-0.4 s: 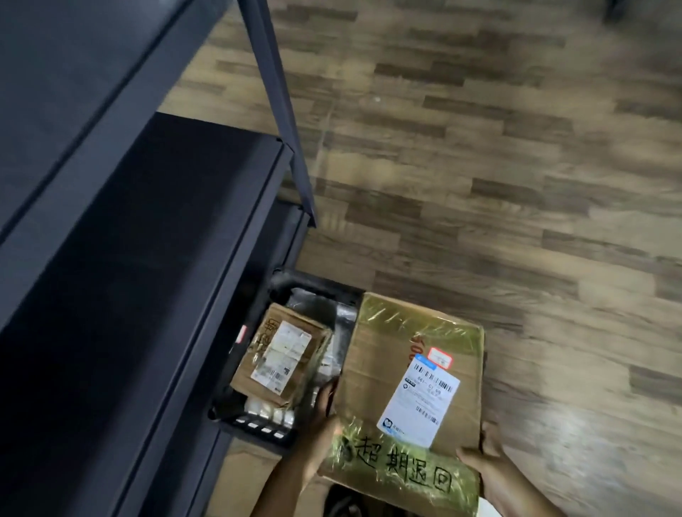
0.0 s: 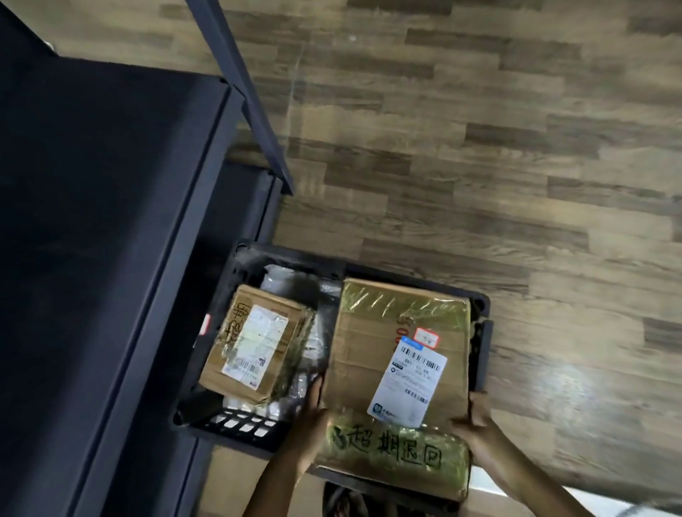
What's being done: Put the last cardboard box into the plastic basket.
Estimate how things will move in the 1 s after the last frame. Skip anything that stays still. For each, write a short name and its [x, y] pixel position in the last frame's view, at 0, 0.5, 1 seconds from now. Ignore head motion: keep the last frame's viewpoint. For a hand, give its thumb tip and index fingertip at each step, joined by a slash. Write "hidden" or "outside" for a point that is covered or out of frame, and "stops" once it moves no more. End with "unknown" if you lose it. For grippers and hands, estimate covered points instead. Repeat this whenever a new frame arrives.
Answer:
right hand: [442, 429]/[435, 402] [443, 412]/[433, 407] [442, 414]/[454, 400]

